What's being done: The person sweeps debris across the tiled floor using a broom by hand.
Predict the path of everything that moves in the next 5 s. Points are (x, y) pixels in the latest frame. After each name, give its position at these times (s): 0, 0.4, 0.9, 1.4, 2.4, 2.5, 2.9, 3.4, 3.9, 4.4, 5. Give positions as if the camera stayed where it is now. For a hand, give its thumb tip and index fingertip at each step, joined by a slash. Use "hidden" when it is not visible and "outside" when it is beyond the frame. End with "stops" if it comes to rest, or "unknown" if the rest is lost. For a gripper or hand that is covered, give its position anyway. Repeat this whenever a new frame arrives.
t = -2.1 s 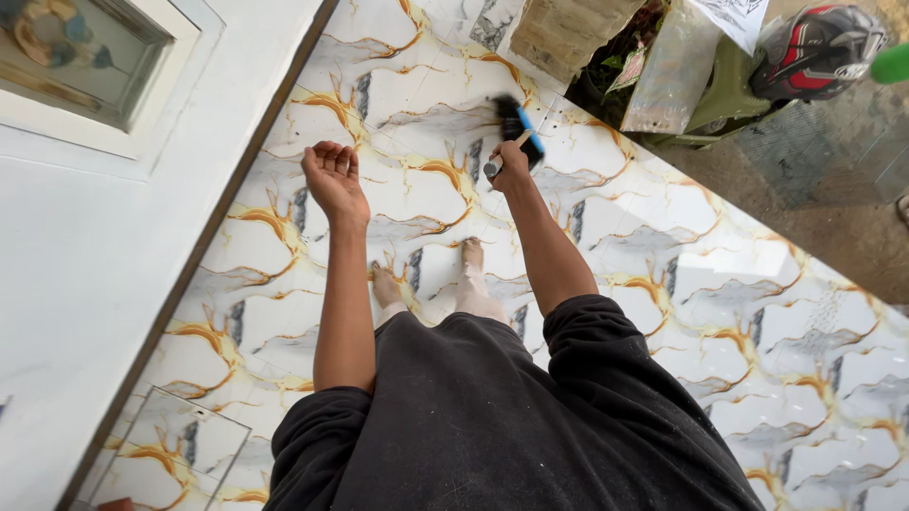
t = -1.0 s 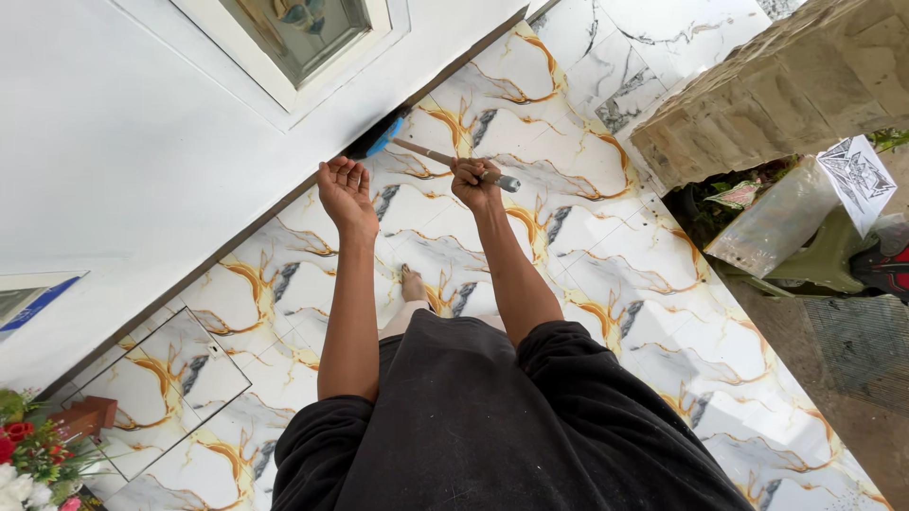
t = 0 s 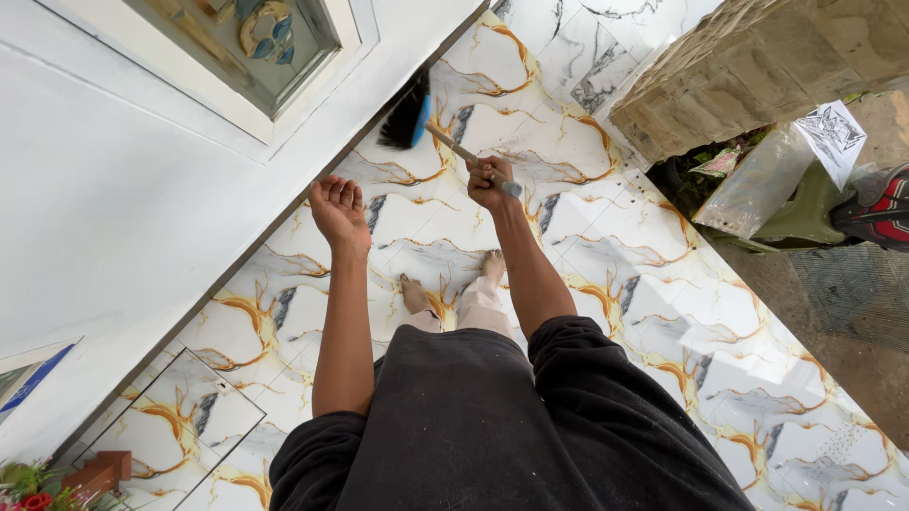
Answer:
blue broom with black bristles and wooden handle: (445, 139) (579, 133) (543, 42) (642, 28) (652, 92) (609, 96) (446, 140) (529, 184) (669, 224) (673, 207) (826, 274)
left hand: (314, 184)/(334, 183) (383, 138)/(401, 139) (431, 126)/(446, 126) (466, 85)/(483, 86) (475, 157)/(489, 154) (461, 176)/(476, 171) (393, 238)/(408, 232) (412, 218)/(427, 217) (520, 211)/(535, 211) (611, 263)/(621, 262) (649, 313)/(661, 310)
right hand: (483, 154)/(472, 155) (543, 136)/(548, 140) (582, 58)/(572, 57) (607, 39)/(616, 44) (613, 98)/(619, 101) (604, 106)/(610, 109) (474, 134)/(481, 138) (556, 202)/(551, 205) (620, 222)/(624, 224) (705, 220)/(712, 226) (800, 276)/(808, 286)

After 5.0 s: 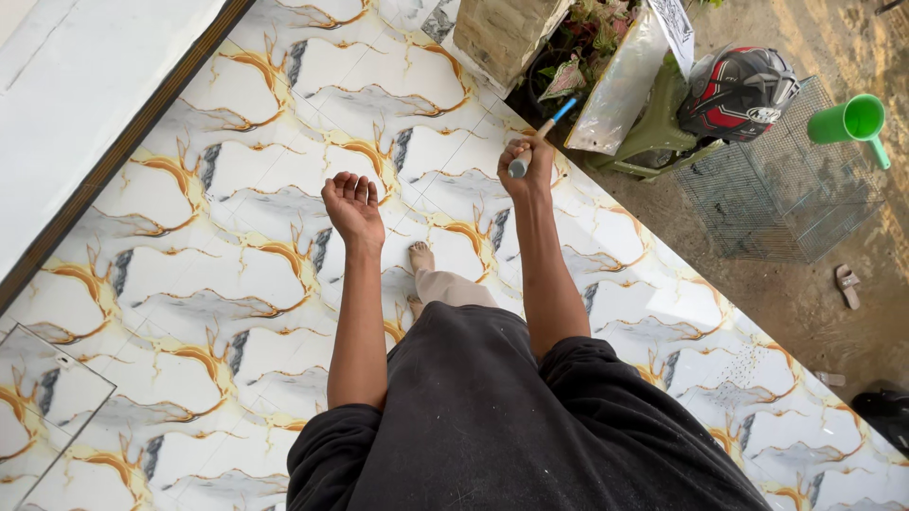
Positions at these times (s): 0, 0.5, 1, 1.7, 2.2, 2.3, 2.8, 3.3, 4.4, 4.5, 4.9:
blue broom with black bristles and wooden handle: (544, 131) (434, 128) (558, 123) (348, 249) (456, 283) (495, 247) (605, 244) (559, 300) (678, 385) (684, 379) (834, 319)
left hand: (327, 181)/(345, 179) (331, 224)/(347, 219) (372, 175)/(387, 170) (370, 364)/(400, 335) (476, 315)/(495, 340) (500, 316)/(522, 337) (521, 357)/(545, 366) (547, 371)/(570, 375) outside/(694, 505) (698, 504)/(716, 496) (809, 442)/(825, 439)
right hand: (522, 138)/(529, 148) (490, 148)/(469, 144) (551, 113)/(557, 118) (379, 258)/(366, 259) (466, 267)/(465, 270) (499, 256)/(502, 258) (571, 269)/(572, 271) (596, 297)/(586, 300) (710, 377)/(702, 381) (711, 369)/(710, 373) (822, 325)/(830, 326)

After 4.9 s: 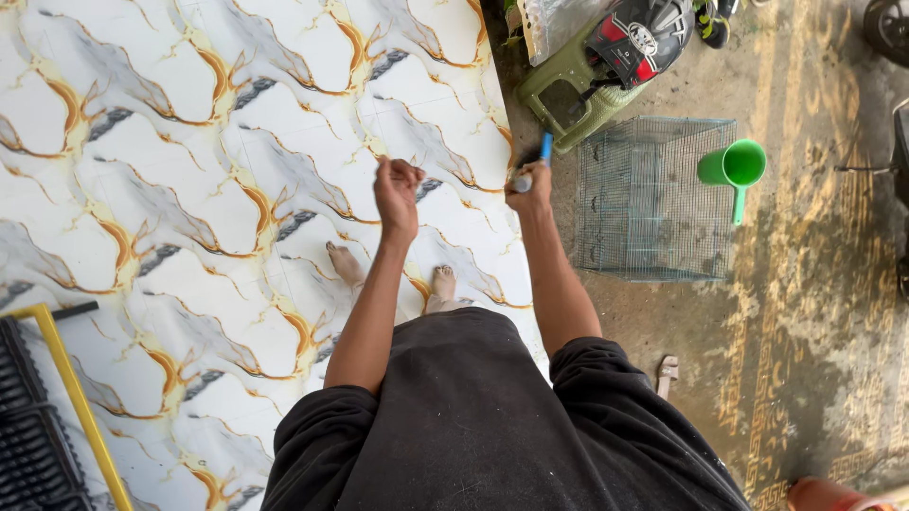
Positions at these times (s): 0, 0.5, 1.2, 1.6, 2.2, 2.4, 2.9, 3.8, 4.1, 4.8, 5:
blue broom with black bristles and wooden handle: (537, 163) (556, 214) (457, 338) (539, 331) (619, 416) (648, 435) (757, 437) outside outside outside outside
left hand: (379, 157)/(404, 177) (412, 197)/(430, 222) (502, 421)/(498, 419) (526, 390)/(513, 405) outside (675, 425)/(678, 442) (783, 389)/(777, 408) outside outside outside outside
right hand: (525, 166)/(530, 169) (576, 208)/(584, 215) (481, 327)/(472, 332) (511, 322)/(511, 329) (611, 440)/(617, 450) (617, 445)/(622, 450) (719, 444)/(722, 441) outside outside outside outside

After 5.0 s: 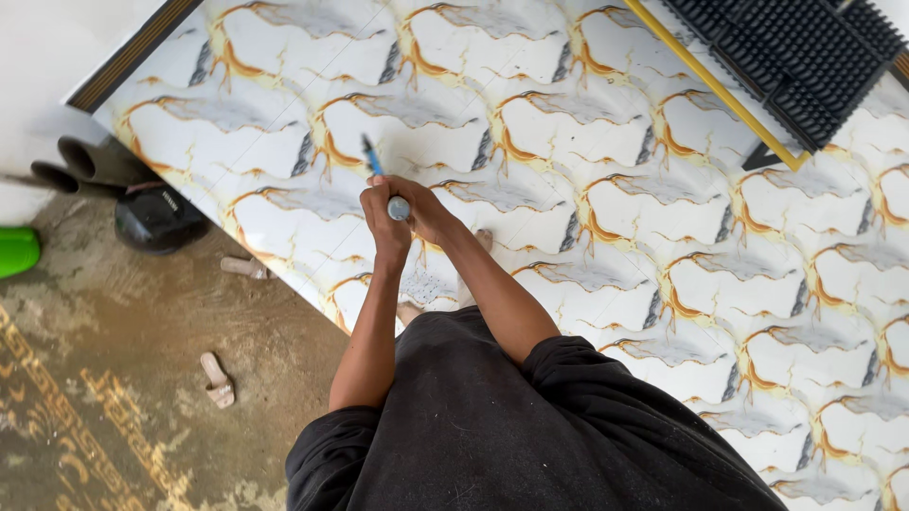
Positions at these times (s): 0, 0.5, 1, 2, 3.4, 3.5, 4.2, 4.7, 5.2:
blue broom with black bristles and wooden handle: (379, 173) (629, 56) (730, 64) (764, 131) (681, 73) (695, 90) (679, 77) (624, 38) (632, 31)
left hand: (380, 180)/(403, 198) (607, 30)/(604, 80) (719, 46)/(707, 77) (732, 81)/(744, 94) (635, 68)/(647, 73) (638, 67)/(650, 74) (574, 101)/(586, 104) (568, 107)/(580, 109) (595, 83)/(608, 85)
right hand: (388, 178)/(375, 185) (608, 63)/(594, 70) (688, 89)/(682, 92) (721, 180)/(712, 183) (650, 155)/(645, 160) (656, 166)/(649, 169) (626, 113)/(623, 116) (601, 87)/(599, 90) (628, 99)/(625, 104)

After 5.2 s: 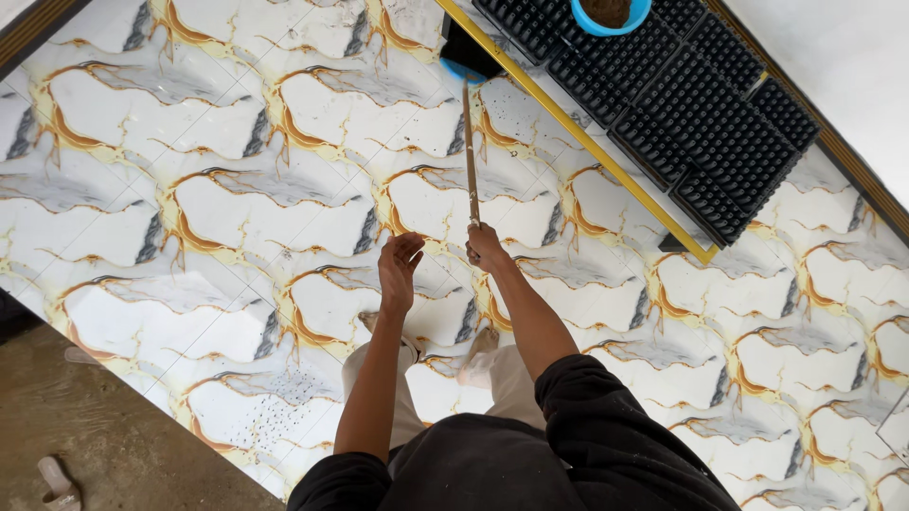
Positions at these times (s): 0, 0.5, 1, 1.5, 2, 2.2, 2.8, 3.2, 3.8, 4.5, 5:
blue broom with black bristles and wooden handle: (470, 149) (517, 206) (585, 258) (540, 182) (444, 215) (461, 237) (531, 209) (543, 146) (520, 102) (429, 248) (513, 131)
left hand: (389, 238)/(411, 237) (434, 261)/(459, 259) (475, 259)/(495, 269) (429, 248)/(452, 254) (446, 287)/(430, 248) (482, 293)/(484, 265) (585, 268)/(595, 263) (568, 220)/(572, 214) (542, 105)/(538, 131) (502, 220)/(503, 242) (554, 160)/(551, 186)
right hand: (470, 226)/(468, 231) (510, 304)/(504, 308) (529, 346)/(521, 345) (511, 221)/(504, 232) (444, 266)/(440, 273) (476, 282)/(480, 293) (549, 225)/(530, 236) (527, 167)/(530, 173) (508, 144)/(516, 147) (467, 229)/(456, 242) (503, 186)/(521, 175)

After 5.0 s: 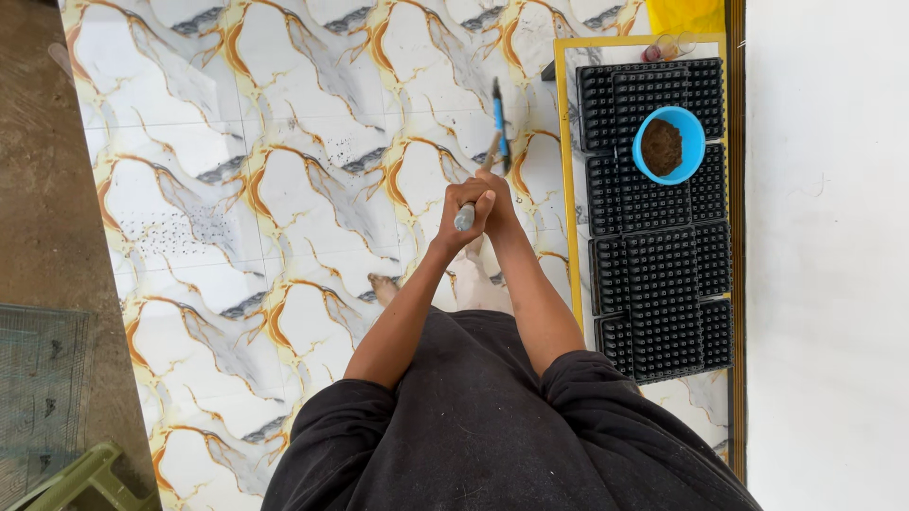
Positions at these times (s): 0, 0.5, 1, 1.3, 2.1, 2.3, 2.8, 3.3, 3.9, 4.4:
blue broom with black bristles and wooden handle: (490, 156) (505, 91) (437, 70) outside outside outside outside outside outside outside
left hand: (491, 191)/(478, 207) (511, 99)/(508, 122) (537, 59)/(528, 76) (570, 4)/(558, 21) outside outside outside outside outside outside
right hand: (461, 192)/(479, 196) (482, 127)/(484, 134) (515, 67)/(473, 70) (520, 32)/(513, 36) outside outside outside outside outside outside

